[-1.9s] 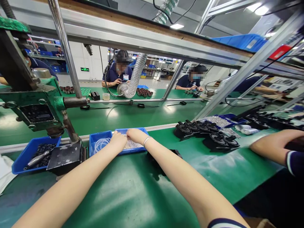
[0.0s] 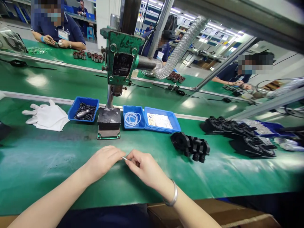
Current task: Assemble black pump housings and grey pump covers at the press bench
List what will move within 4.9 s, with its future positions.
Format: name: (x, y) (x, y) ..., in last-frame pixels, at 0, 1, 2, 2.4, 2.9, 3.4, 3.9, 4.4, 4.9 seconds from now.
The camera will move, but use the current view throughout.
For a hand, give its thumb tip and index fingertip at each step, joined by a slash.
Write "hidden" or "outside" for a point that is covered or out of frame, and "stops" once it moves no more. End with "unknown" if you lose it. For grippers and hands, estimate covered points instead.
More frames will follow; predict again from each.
black pump housing: (179, 142) (176, 142) (120, 148) (121, 151) (122, 149) (120, 147) (133, 157) (129, 160) (124, 162)
small white shaft: (125, 158) (182, 140) (130, 152) (122, 152) (123, 152) (124, 160) (124, 169) hidden hidden
small cream washer: hidden (181, 138) (129, 149) (121, 151) (122, 151) hidden hidden hidden hidden
left hand: (120, 160)/(125, 156) (127, 174)/(132, 158) (120, 152)/(117, 137) (122, 155)/(119, 138) (118, 156)/(121, 140) (114, 155)/(119, 139) (118, 165)/(129, 142) (8, 158)/outside (29, 175)/(25, 143)
right hand: (126, 161)/(128, 164) (181, 142)/(180, 143) (129, 153)/(131, 157) (123, 153)/(123, 159) (125, 154)/(124, 159) (122, 152)/(120, 157) (128, 149)/(123, 149) unknown

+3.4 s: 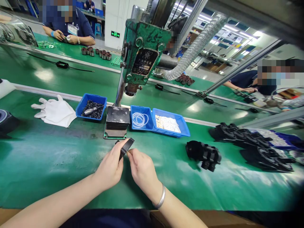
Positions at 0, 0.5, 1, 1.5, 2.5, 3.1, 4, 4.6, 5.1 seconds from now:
black pump housing: (126, 148) (135, 163) (130, 166) (124, 168) (144, 143) (123, 149) (120, 158) stops
grey pump cover: hidden outside outside outside (120, 158) (115, 161) (108, 162) stops
small white shaft: (131, 163) (132, 172) hidden hidden (139, 150) hidden hidden hidden hidden
left hand: (121, 157)/(128, 141) (125, 167)/(138, 144) (17, 150)/outside (36, 170)/(34, 137) (122, 176)/(117, 138) (121, 177)/(117, 139) (119, 180)/(119, 143) stops
right hand: (130, 154)/(127, 159) (137, 151)/(130, 151) unknown

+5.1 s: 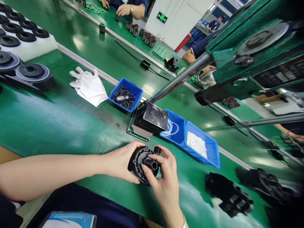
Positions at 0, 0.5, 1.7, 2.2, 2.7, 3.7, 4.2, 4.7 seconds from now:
black pump housing: (146, 165) (145, 165) (175, 111) (171, 108) (195, 196) outside outside outside
grey pump cover: (136, 167) (135, 166) (171, 118) (167, 116) hidden hidden hidden hidden
left hand: (139, 185)/(145, 146) (139, 185)/(147, 147) (171, 129)/(177, 100) (172, 128)/(174, 99) (205, 217)/(264, 184) (177, 210)/(211, 227) unknown

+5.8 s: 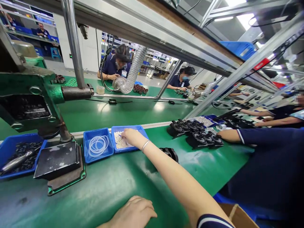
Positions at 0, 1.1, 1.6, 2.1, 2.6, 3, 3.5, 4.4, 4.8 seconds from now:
small white shaft: hidden hidden hidden hidden (130, 167) (131, 175) (130, 176) (152, 167) (166, 158)
small cream washer: hidden (125, 160) (125, 166) (126, 171) (125, 172) (127, 173) (128, 173) (151, 166) (165, 156)
left hand: outside/(156, 217) (120, 162)/(126, 160) (129, 166)/(130, 168) (126, 163)/(131, 169) (126, 163)/(128, 172) (127, 165)/(129, 172) (127, 166)/(130, 173) (135, 181)/(139, 171) (138, 182)/(142, 179)
right hand: (124, 138)/(123, 139) (125, 161)/(125, 162) (125, 143)/(124, 144) (122, 140)/(122, 141) (130, 169)/(132, 173) (131, 177)/(134, 183) (130, 178)/(133, 184) (152, 170)/(151, 174) (165, 162)/(164, 165)

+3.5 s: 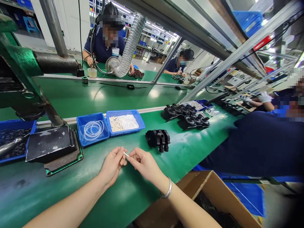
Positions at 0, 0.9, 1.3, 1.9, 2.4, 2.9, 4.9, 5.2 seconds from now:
black pump housing: (151, 139) (151, 139) (150, 141) (100, 154) (80, 170) (81, 170) (94, 183) (95, 185)
small white shaft: (127, 155) (147, 146) (160, 138) (122, 178) (78, 184) (75, 180) hidden hidden
small cream washer: (124, 153) (146, 145) (160, 135) (122, 175) (76, 181) (73, 178) hidden hidden
left hand: (124, 146)/(126, 153) (131, 159)/(135, 150) (134, 159)/(138, 157) (102, 172)/(100, 152) (71, 195)/(71, 165) (72, 188)/(70, 163) unknown
right hand: (127, 157)/(130, 161) (147, 148)/(146, 152) (160, 141)/(159, 143) (119, 184)/(122, 184) (78, 188)/(83, 191) (79, 186)/(81, 187) (79, 199)/(82, 183) (84, 194)/(85, 183)

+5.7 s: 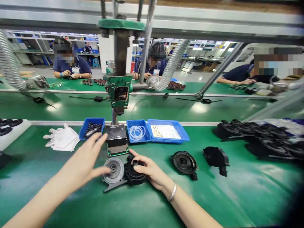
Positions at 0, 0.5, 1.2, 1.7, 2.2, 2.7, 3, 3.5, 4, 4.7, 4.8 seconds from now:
black pump housing: (136, 171) (139, 170) (138, 168) (138, 169) (138, 170) (138, 170) (138, 170) (138, 170) (137, 170) (138, 163) (140, 160)
left hand: (108, 167)/(106, 135) (120, 108)/(120, 106) (118, 145)/(125, 125) (118, 143)/(125, 124) (118, 142)/(124, 123) (118, 142)/(125, 123) (118, 142)/(125, 123) (118, 143)/(124, 123) (119, 143)/(125, 124) (118, 159)/(119, 134) (111, 189)/(113, 150)
right hand: (135, 168)/(133, 164) (139, 168)/(135, 162) (138, 165)/(135, 161) (138, 166)/(135, 162) (138, 165)/(135, 162) (138, 166)/(135, 162) (138, 166)/(135, 163) (138, 165)/(135, 163) (138, 166)/(134, 163) (141, 157)/(137, 158) (143, 151)/(139, 153)

